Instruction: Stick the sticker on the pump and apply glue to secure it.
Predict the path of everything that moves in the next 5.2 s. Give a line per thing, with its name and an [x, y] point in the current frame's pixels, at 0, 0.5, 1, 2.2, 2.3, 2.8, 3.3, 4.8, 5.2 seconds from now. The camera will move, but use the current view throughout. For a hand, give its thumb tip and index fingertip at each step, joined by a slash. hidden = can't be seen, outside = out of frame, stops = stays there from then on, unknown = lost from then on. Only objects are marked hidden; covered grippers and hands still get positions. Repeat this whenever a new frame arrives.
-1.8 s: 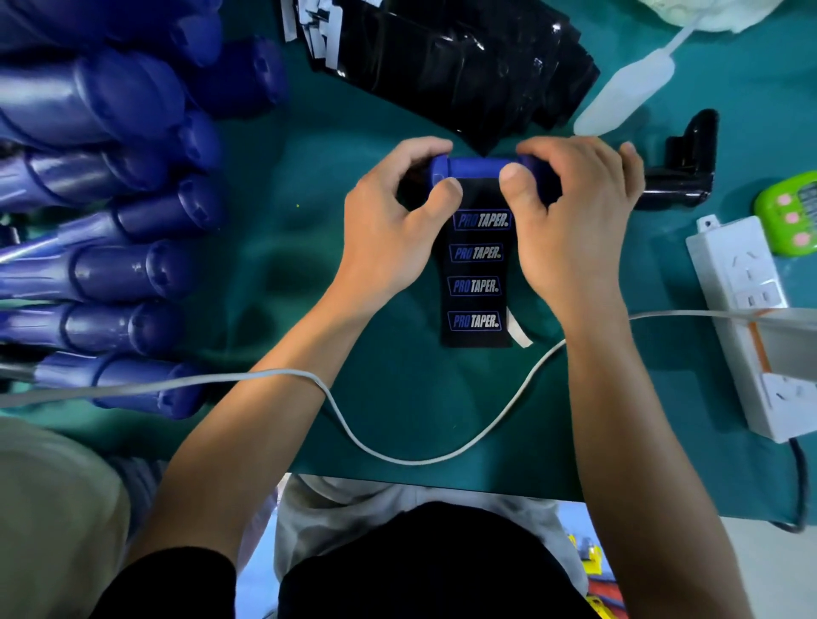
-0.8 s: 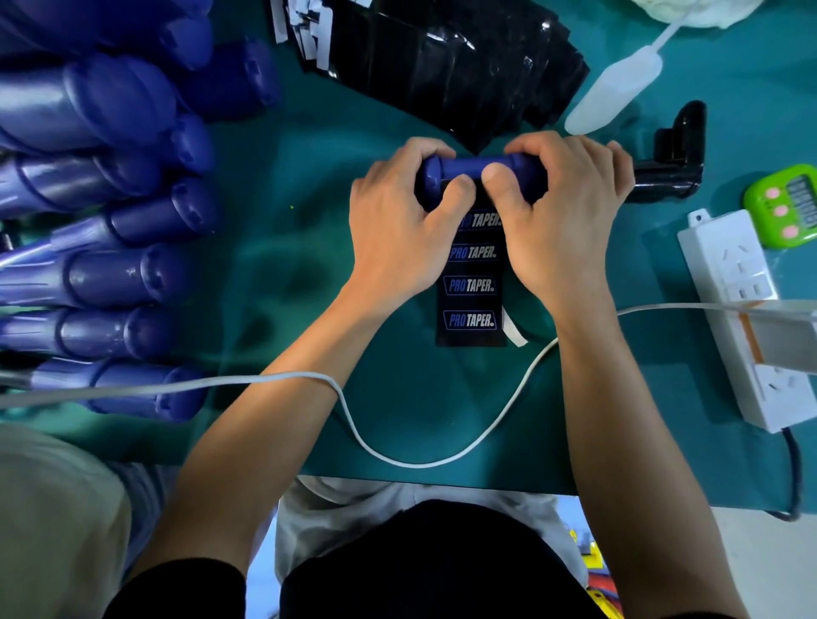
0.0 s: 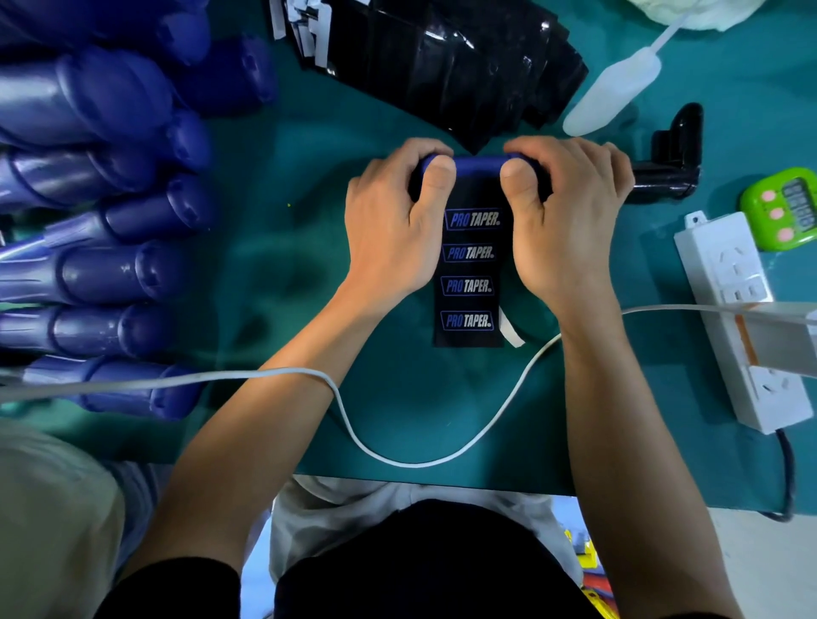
blue and black hand pump: [541, 179] [545, 178] [545, 178] [539, 190] [539, 190] [547, 198] [530, 209] [482, 232] [425, 232]
black ProTaper sticker: [470, 260] [470, 260] [469, 260] [466, 255] [465, 230] [482, 203] [461, 208] [407, 208] [406, 139]
left hand: [435, 156]/[448, 161] [428, 152]/[443, 159] [441, 153]/[443, 160] [466, 241]/[458, 146] [457, 246]/[451, 136] [453, 233]/[455, 149] [435, 211]/[436, 153] [434, 226]/[429, 125] [401, 134]/[421, 137]
right hand: [520, 155]/[516, 156] [531, 145]/[512, 161] [541, 145]/[516, 156] [551, 224]/[530, 165] [548, 223]/[531, 163] [551, 236]/[537, 180] [531, 246]/[515, 190] [470, 260]/[463, 191] [427, 240]/[447, 137]

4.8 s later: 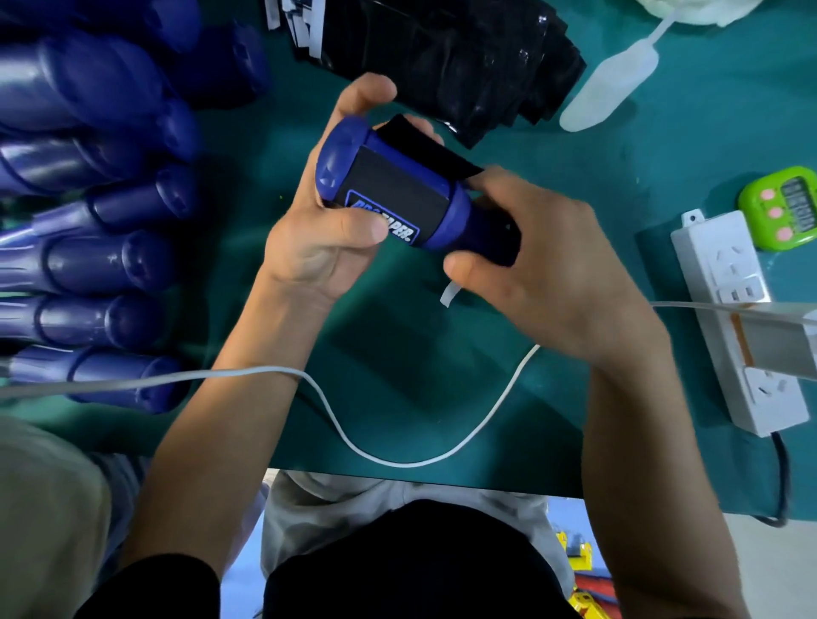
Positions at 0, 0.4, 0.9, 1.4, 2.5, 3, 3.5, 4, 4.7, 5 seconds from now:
blue and black hand pump: [470, 226] [413, 225] [423, 212] [410, 249] [396, 194] [404, 205] [406, 211] stops
black ProTaper sticker: [394, 200] [394, 129] [420, 108] [466, 175] [457, 229] [468, 206] [471, 206] [469, 203] [486, 203] [484, 200]
left hand: [419, 218]/[418, 115] [387, 124]/[410, 129] [404, 159]/[437, 150] [440, 195]/[446, 220] [414, 219]/[419, 135] [416, 225]/[447, 160] [425, 224]/[457, 164] [461, 214]/[461, 164] [455, 212]/[448, 166] [463, 204]/[449, 168]
right hand: [459, 254]/[452, 184] [414, 234]/[436, 128] [512, 219]/[487, 147] [516, 213]/[511, 215] [498, 267]/[480, 273] [484, 217]/[490, 236] [495, 200]/[498, 212] [483, 199]/[493, 198] [521, 206]/[521, 200] [527, 204]/[523, 197]

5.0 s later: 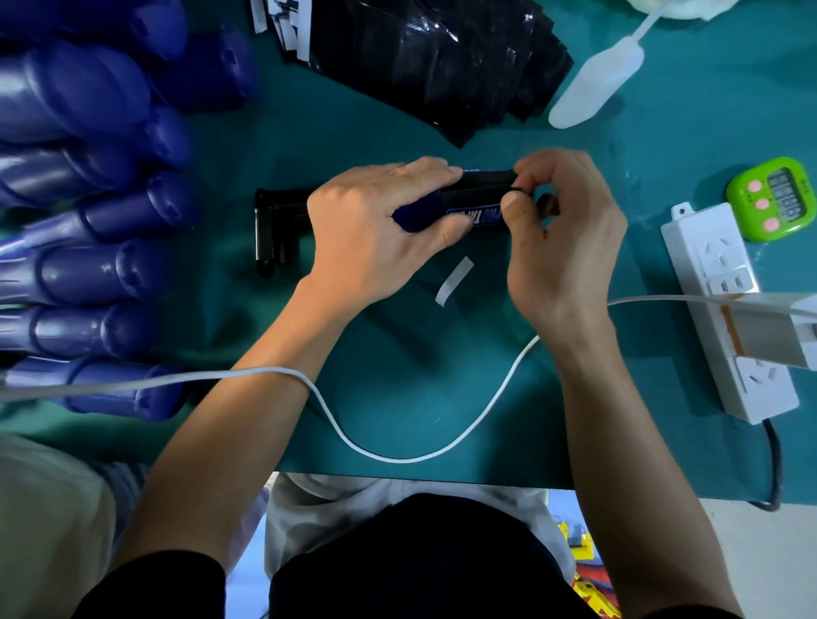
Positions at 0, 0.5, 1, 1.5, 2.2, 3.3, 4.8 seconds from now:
blue and black hand pump: [403, 213] [406, 214] [406, 214] [408, 218] [408, 233] [398, 231] [393, 228]
black ProTaper sticker: [479, 200] [478, 205] [476, 216] [476, 216] [478, 233] [484, 231] [474, 225]
left hand: [458, 205]/[442, 169] [461, 216]/[443, 168] [466, 245]/[449, 182] [468, 242]/[449, 188] [473, 242]/[452, 196] [473, 218]/[463, 206] [480, 236]/[455, 191]
right hand: [521, 203]/[517, 197] [519, 204]/[517, 200] [522, 213]/[522, 209] [520, 213]/[519, 206] [522, 230]/[519, 229] [510, 233]/[492, 193] [510, 225]/[497, 184]

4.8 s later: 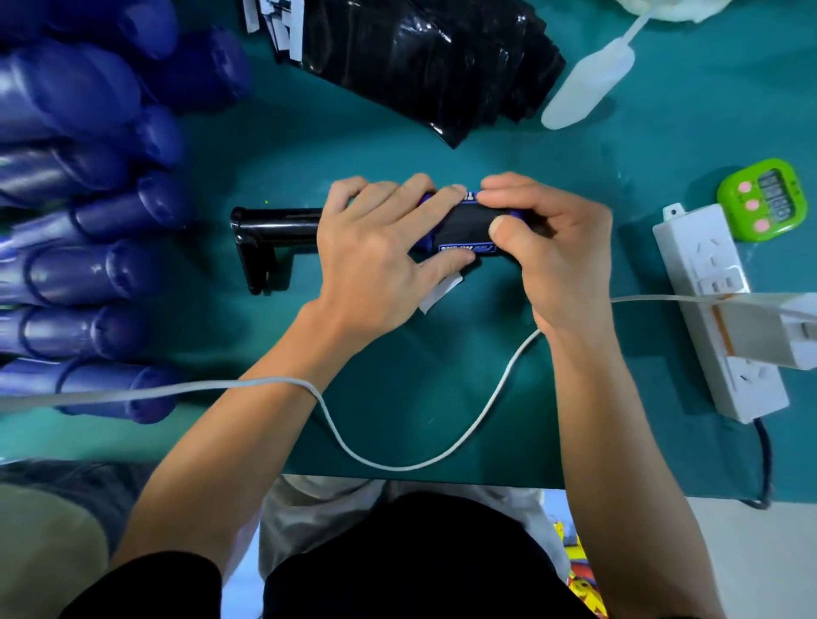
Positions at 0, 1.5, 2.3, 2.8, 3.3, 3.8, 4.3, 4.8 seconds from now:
blue and black hand pump: [386, 227] [381, 230] [382, 228] [385, 230] [385, 229] [385, 231] [386, 232] [372, 215]
left hand: [473, 235]/[447, 191] [464, 223]/[450, 195] [448, 230]/[454, 198] [442, 218]/[457, 199] [441, 215]/[456, 200] [470, 249]/[455, 205] [471, 257]/[455, 205] [451, 229]/[436, 193]
right hand: [501, 224]/[488, 184] [483, 229]/[473, 238] [483, 229]/[487, 218] [493, 218]/[487, 209] [499, 239]/[506, 226] [505, 233]/[509, 233] [545, 200]/[591, 129] [566, 151]/[623, 48]

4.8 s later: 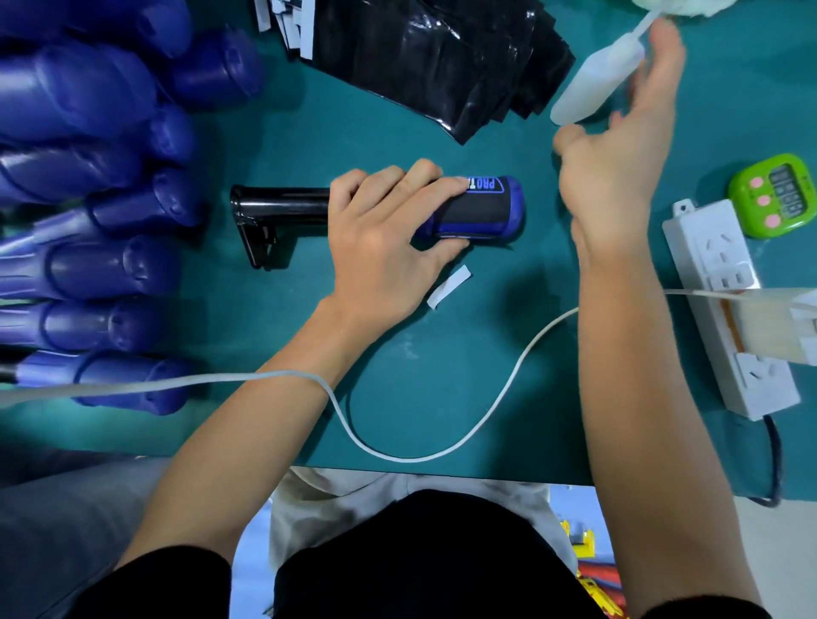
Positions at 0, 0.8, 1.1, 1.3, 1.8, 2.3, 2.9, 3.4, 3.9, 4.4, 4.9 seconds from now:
translucent white glue bottle: [600, 78] [616, 146] [642, 149] [632, 155] [625, 152] [594, 180] [588, 184] stops
right hand: [574, 144]/[631, 41] [613, 150]/[606, 110] [631, 161]/[612, 152] [642, 149]/[606, 155] [592, 168]/[583, 180] [542, 181]/[536, 214] [534, 179]/[534, 196] [527, 185]/[519, 200] [523, 186]/[512, 198] [527, 188]/[517, 204] [531, 187]/[522, 203]

